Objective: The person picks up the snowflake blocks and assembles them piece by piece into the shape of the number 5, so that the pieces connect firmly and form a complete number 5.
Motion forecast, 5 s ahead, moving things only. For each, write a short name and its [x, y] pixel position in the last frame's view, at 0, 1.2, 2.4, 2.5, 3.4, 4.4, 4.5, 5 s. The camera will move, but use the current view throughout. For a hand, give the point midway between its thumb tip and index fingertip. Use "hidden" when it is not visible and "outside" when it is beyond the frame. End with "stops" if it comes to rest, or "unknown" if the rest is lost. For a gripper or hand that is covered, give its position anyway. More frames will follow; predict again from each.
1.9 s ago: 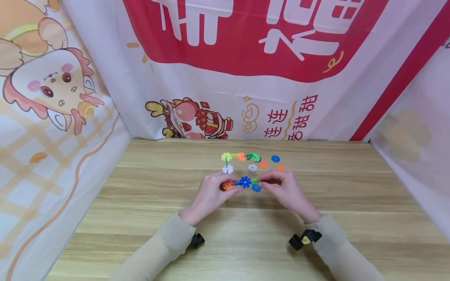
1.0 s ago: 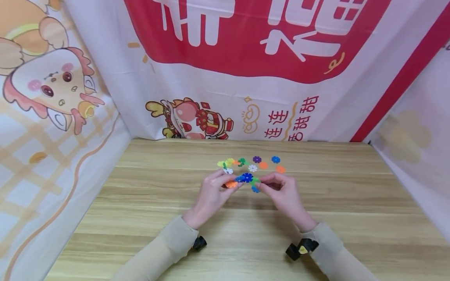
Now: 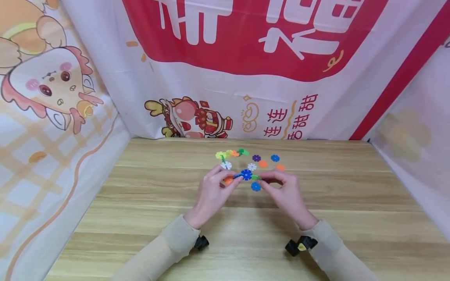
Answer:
white snowflake block: hidden [263, 182] hidden hidden [263, 179] [261, 172] stops
left hand: [237, 177] [241, 177] [247, 179] [247, 177] [242, 172] stops
right hand: [254, 179] [256, 174] [254, 178] [254, 176] [259, 176] [259, 168] stops

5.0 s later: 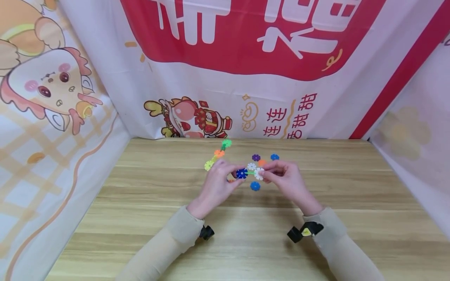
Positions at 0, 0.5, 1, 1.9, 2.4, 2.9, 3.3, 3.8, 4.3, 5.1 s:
multicolored snowflake block chain: [242, 173] [243, 177] [241, 174] [241, 186] [238, 186] [234, 186] [236, 186] [236, 188] [238, 187] [240, 189]
light green snowflake block: [251, 173] [252, 177] [250, 172] [244, 178] [242, 177] hidden hidden hidden hidden [243, 181]
white snowflake block: [259, 174] [258, 177] [257, 169] [248, 170] [246, 170] [243, 172] [244, 172] stops
blue snowflake block: [255, 186] [255, 186] [255, 186] [255, 186] [255, 185] [253, 178] [254, 175] [254, 175] [254, 174] [254, 171]
right hand: [257, 170] [256, 172] [256, 168] [252, 168] [250, 185] [250, 178] [255, 175] [254, 175] [254, 175] [267, 158]

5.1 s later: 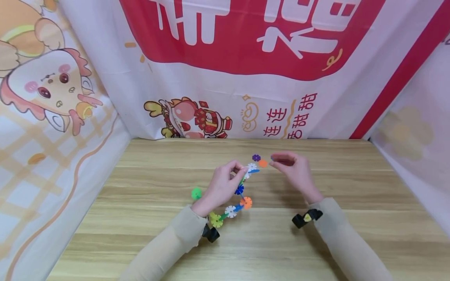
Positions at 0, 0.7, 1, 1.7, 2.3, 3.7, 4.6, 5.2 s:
multicolored snowflake block chain: [240, 190] [241, 189] [240, 188] [241, 188] [240, 189] [239, 199] stops
light green snowflake block: [243, 181] [243, 181] [243, 181] [243, 180] [242, 182] [241, 191] stops
white snowflake block: [246, 175] [246, 174] [245, 174] [245, 174] [245, 175] [243, 183] stops
blue snowflake block: [254, 171] [253, 168] [252, 167] [252, 168] [251, 169] [248, 176] [243, 175] [244, 176]
orange snowflake block: [263, 164] [262, 163] [261, 160] [263, 163] [262, 165] [253, 170] [249, 168] [249, 168]
orange snowflake block: [280, 167] [280, 167] [280, 167] [280, 167] [280, 167] [280, 167] [277, 166] [264, 164]
right hand: [267, 159] [260, 163] [258, 159] [261, 161] [260, 162] [265, 154] [274, 168] [262, 163]

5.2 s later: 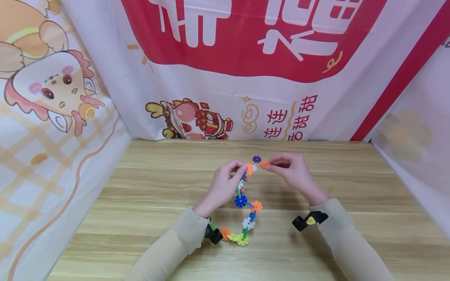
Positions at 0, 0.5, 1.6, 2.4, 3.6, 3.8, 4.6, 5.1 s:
orange snowflake block: [264, 165] [259, 169] [253, 164] [253, 166] [251, 166] stops
left hand: [244, 169] [246, 170] [241, 164] [240, 165] [240, 165] [241, 166] [243, 166] [242, 160]
right hand: [262, 164] [259, 169] [255, 160] [247, 167] [258, 160] [259, 161] [257, 159] [254, 154]

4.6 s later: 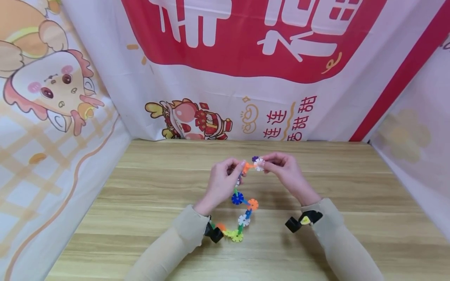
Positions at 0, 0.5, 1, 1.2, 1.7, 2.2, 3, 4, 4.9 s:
multicolored snowflake block chain: [238, 198] [244, 199] [240, 199] [240, 201] [241, 203] [240, 203] [240, 203] [241, 208] [243, 211]
light green snowflake block: [236, 190] [241, 192] [236, 193] [236, 195] [236, 197] [235, 197] [235, 197] [235, 202] [238, 204]
white snowflake block: [238, 182] [238, 185] [231, 188] [231, 189] [231, 191] [231, 191] [229, 190] [230, 195] [233, 197]
blue snowflake block: hidden [239, 178] [235, 181] [233, 183] [232, 184] [232, 184] [231, 183] [231, 188] [234, 189]
orange snowflake block: [245, 169] [243, 170] [230, 167] [230, 167] [236, 174] [236, 173] [235, 174] [235, 178] [238, 179]
orange snowflake block: [250, 165] [248, 164] [238, 164] [239, 165] [239, 166] [240, 168] [238, 168] hidden [242, 174]
white snowflake block: [259, 164] [254, 159] [245, 159] [246, 160] [245, 162] [244, 162] [243, 162] [244, 165] [246, 167]
right hand: [257, 160] [253, 154] [258, 146] [255, 152] [252, 158] [254, 158] [258, 159] [251, 166] [252, 166]

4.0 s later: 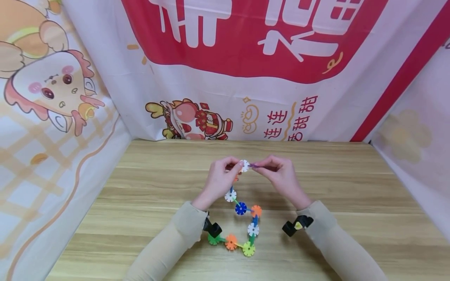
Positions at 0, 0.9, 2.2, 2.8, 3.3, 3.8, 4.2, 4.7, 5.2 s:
blue snowflake block: [231, 189] [234, 190] [230, 189] [229, 189] [230, 190] [230, 190] [230, 190] [230, 190] [228, 181]
purple snowflake block: [254, 165] [255, 166] [250, 167] [250, 167] [251, 167] [250, 167] [250, 169] [249, 168] [245, 158]
blue snowflake block: hidden hidden [273, 158] [269, 158] [264, 165] [261, 169] [259, 169] [257, 169] [254, 158]
left hand: [240, 164] [242, 166] [238, 164] [238, 165] [238, 165] [238, 165] [238, 166] [239, 165] [235, 157]
right hand: [251, 166] [252, 166] [270, 158] [264, 158] [261, 161] [258, 165] [255, 166] [253, 164] [265, 155]

